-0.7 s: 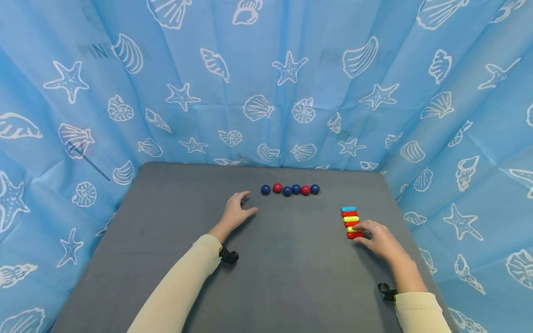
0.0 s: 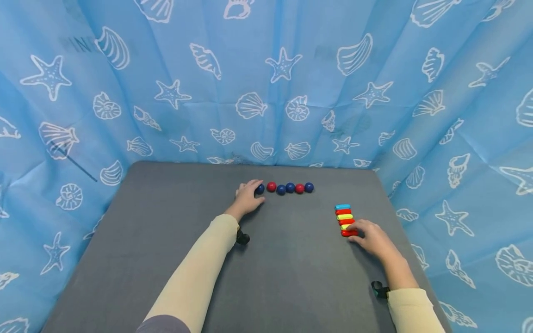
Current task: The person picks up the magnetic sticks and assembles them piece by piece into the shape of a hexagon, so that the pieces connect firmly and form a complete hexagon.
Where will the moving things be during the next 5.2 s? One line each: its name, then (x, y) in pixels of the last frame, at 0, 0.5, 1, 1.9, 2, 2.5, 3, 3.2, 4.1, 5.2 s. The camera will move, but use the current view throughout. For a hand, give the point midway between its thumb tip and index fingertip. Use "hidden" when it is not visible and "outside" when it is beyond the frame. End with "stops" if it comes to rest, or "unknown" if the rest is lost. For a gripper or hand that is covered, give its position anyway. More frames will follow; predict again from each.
blue magnetic ball: (260, 189) (258, 199) (250, 231) (248, 236) (246, 238) (240, 239) (239, 240) stops
red magnetic stick: (350, 233) (349, 234) (350, 235) (339, 233) (335, 233) (302, 230) (278, 233) (272, 235) (253, 239) (251, 239)
left hand: (269, 189) (263, 199) (258, 231) (255, 236) (254, 239) (248, 239) stops
right hand: (353, 235) (352, 235) (352, 237) (343, 235) (338, 235) (305, 233) (281, 236) (275, 237) (256, 239) (306, 200)

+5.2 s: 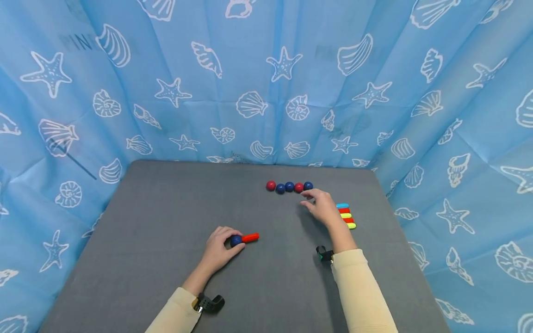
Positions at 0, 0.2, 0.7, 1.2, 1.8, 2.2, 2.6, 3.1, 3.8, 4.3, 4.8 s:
blue magnetic ball: (308, 186) (308, 186) (308, 186) (308, 186) (313, 189) (309, 193) (306, 197) (297, 202) (284, 211) (274, 222) (265, 232)
right hand: (306, 199) (314, 190) (315, 184) (311, 186) (316, 186) (312, 192) (307, 196) (299, 202) (286, 211) (276, 223) (268, 232)

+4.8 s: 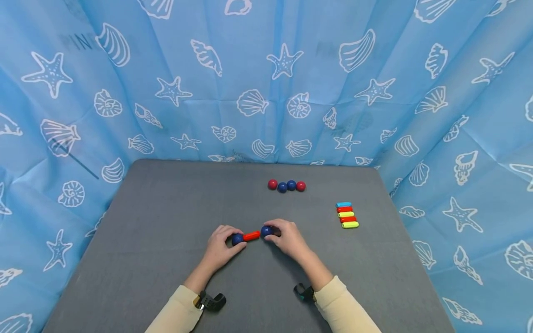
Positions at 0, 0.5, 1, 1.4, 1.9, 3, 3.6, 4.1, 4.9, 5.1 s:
blue magnetic ball: (266, 231) (263, 231) (261, 229) (257, 226) stops
right hand: (269, 231) (267, 231) (266, 230) (274, 225) (298, 223) (334, 224) (354, 222) (358, 226) (355, 227) (345, 224)

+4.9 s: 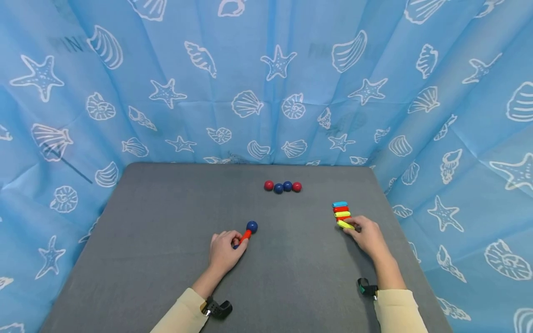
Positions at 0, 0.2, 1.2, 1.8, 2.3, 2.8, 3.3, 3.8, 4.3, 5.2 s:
blue magnetic ball: (236, 246) (236, 246) (235, 246) (235, 245) (235, 245) (235, 245) (235, 245) (244, 258) (242, 256) (246, 260)
yellow magnetic stick: (345, 225) (336, 221) (305, 218) (290, 217) (281, 217) (271, 222) (265, 225) (264, 225) stops
left hand: (250, 241) (250, 241) (249, 241) (249, 241) (249, 241) (249, 241) (249, 240) (253, 235) (256, 227) (257, 227)
right hand: (351, 226) (341, 223) (308, 220) (294, 220) (284, 219) (274, 223) (269, 225) stops

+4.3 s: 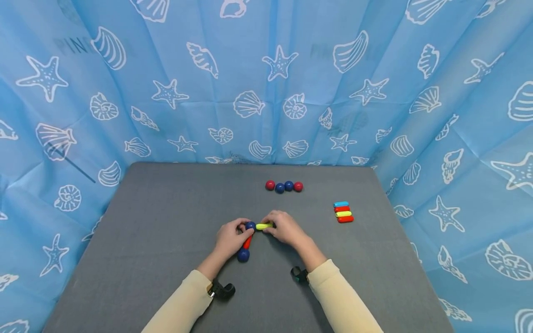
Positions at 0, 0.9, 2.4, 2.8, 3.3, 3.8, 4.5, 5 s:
red magnetic ball: (298, 187) (298, 187) (298, 187) (298, 187) (299, 186) (302, 191) (292, 205) (287, 214)
right hand: (268, 227) (267, 225) (303, 190) (304, 186) (302, 187) (305, 190) (297, 204) (291, 214)

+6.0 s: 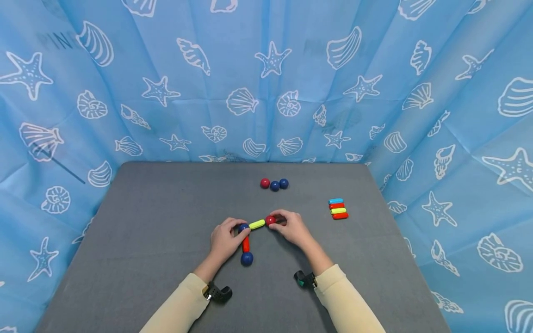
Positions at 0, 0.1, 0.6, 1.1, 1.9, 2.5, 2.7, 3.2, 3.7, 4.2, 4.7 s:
red magnetic ball: (271, 220) (271, 220) (269, 220) (266, 221) (263, 218) stops
right hand: (275, 221) (274, 221) (274, 221) (271, 220) (298, 217) (319, 215) (327, 215) (340, 217) (345, 219) (346, 222) (337, 221)

